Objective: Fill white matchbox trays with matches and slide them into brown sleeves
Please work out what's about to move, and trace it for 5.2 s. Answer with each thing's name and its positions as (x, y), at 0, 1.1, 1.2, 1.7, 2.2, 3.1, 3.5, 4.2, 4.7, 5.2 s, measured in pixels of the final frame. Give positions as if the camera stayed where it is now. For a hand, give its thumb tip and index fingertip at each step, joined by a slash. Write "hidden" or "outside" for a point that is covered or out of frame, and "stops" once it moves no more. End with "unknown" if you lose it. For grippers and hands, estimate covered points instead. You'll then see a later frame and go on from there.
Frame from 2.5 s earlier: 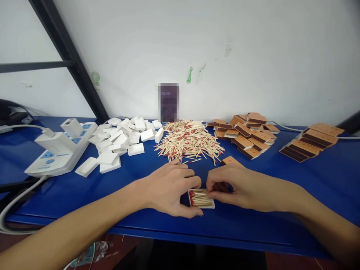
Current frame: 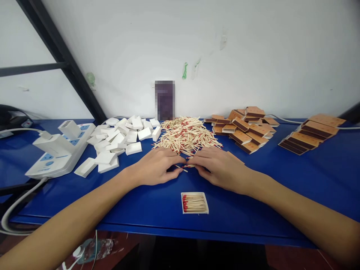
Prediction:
left hand: (182, 170)/(185, 166) (183, 171)/(186, 166) (182, 170)/(185, 166) (182, 169)/(183, 166) (184, 172)/(183, 170) (171, 164)/(180, 164) (176, 171)/(176, 170) (169, 172)/(171, 172) (167, 171)/(169, 171) (175, 168)/(174, 169)
right hand: (198, 165)/(189, 167) (203, 170)/(202, 172) (203, 169)/(202, 170) (199, 169)/(196, 166) (204, 167)/(209, 170) (196, 165)/(197, 167) (200, 172)/(199, 171) (193, 172)/(194, 173) (196, 172)/(194, 171) (196, 174)/(193, 176)

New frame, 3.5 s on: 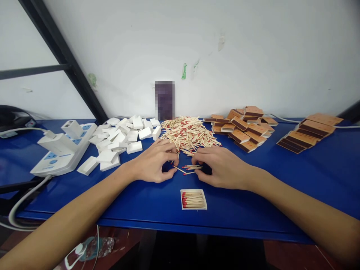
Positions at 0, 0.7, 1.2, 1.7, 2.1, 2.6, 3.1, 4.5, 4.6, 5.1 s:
small bunch of red-tipped matches: (193, 167) (192, 168) (192, 169) (192, 171) (187, 174) stops
single red-tipped match: (180, 170) (176, 170) (175, 169) (179, 165) (183, 165) (188, 165) stops
left hand: (175, 169)/(175, 168) (169, 170)/(171, 170) (167, 170)/(169, 170) (175, 166)/(173, 168) (183, 167)/(180, 167) (178, 166)/(177, 167) (177, 157)/(181, 155) (180, 161)/(184, 162) (180, 161)/(184, 162) (181, 157)/(179, 158)
right hand: (198, 170)/(198, 170) (192, 170)/(193, 171) (195, 170)/(193, 169) (195, 172)/(192, 174) (189, 173)/(186, 174) (198, 157)/(198, 156) (197, 155)/(198, 157) (201, 156)/(203, 160) (202, 156)/(204, 160) (197, 158)/(202, 162)

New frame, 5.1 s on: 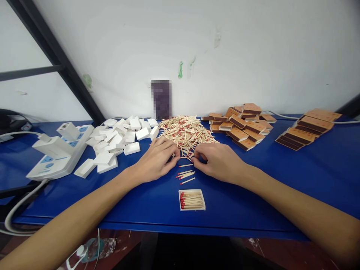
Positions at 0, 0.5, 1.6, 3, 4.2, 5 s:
left hand: (179, 157)/(177, 159) (173, 156)/(183, 158) (180, 159)/(181, 160) (178, 163)/(183, 168) (178, 159)/(177, 161) (180, 156)/(177, 159)
right hand: (196, 158)/(201, 162) (195, 160)/(197, 162) (190, 159)/(195, 163) (190, 160)/(186, 162) (190, 159)/(192, 161) (189, 163)/(192, 166)

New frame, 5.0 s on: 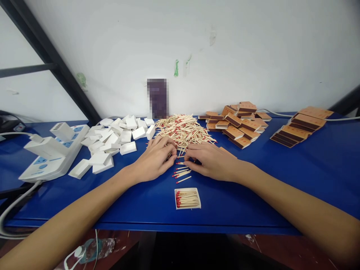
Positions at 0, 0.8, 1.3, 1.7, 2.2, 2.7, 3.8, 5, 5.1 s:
left hand: (176, 155)/(173, 158) (180, 160)/(177, 164) (176, 162)/(177, 164) (178, 168)/(176, 167) (175, 162)/(174, 165) (175, 174)/(176, 167) (178, 172)/(175, 168) (177, 170)/(174, 169) (177, 169)/(174, 169)
right hand: (185, 162)/(188, 165) (191, 154)/(189, 156) (199, 160)/(199, 162) (197, 160)/(192, 163) (188, 162)/(182, 166) (184, 170)/(178, 175) (183, 170)/(179, 172) stops

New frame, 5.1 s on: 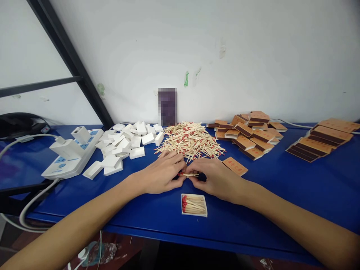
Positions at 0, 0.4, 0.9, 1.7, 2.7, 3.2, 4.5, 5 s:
small bunch of red-tipped matches: (190, 175) (191, 174) (192, 202) (194, 197) hidden hidden hidden hidden
left hand: (184, 177)/(181, 176) (186, 177)/(182, 176) (190, 210)/(184, 199) (188, 209)/(185, 189) (190, 215)/(182, 194) (192, 208)/(183, 189) (189, 180)/(192, 178) (180, 163)/(172, 170)
right hand: (192, 177)/(187, 178) (195, 176)/(189, 178) (201, 205)/(202, 212) (209, 198)/(206, 202) (195, 202)/(202, 200) (192, 187)/(201, 190) (209, 164)/(205, 166) (198, 171)/(193, 172)

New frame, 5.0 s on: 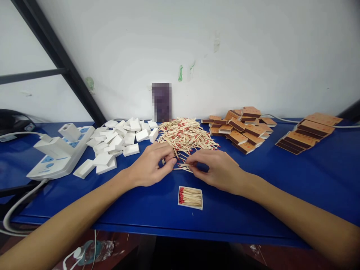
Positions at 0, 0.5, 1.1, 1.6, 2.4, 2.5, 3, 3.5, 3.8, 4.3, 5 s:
single red-tipped match: hidden (187, 176) (187, 176) (187, 176) (187, 176) (187, 176) (187, 176) (187, 176) (182, 181) (178, 177) (183, 174)
left hand: (175, 159)/(167, 166) (173, 160)/(154, 164) (175, 169)/(180, 170) (178, 169)/(179, 171) (176, 169)/(176, 171) (176, 169)/(176, 171) (177, 169)/(176, 171) (181, 175)/(183, 176) (176, 175)/(182, 180) (176, 180)/(174, 178) (181, 171)/(178, 166)
right hand: (193, 166)/(187, 167) (194, 168)/(190, 170) (198, 170)/(189, 170) (194, 166)/(188, 167) (194, 165)/(195, 169) (194, 164)/(194, 168) (194, 165)/(186, 166) (191, 164)/(185, 168) (195, 161)/(189, 165) (192, 160)/(189, 164) (189, 164)/(187, 167)

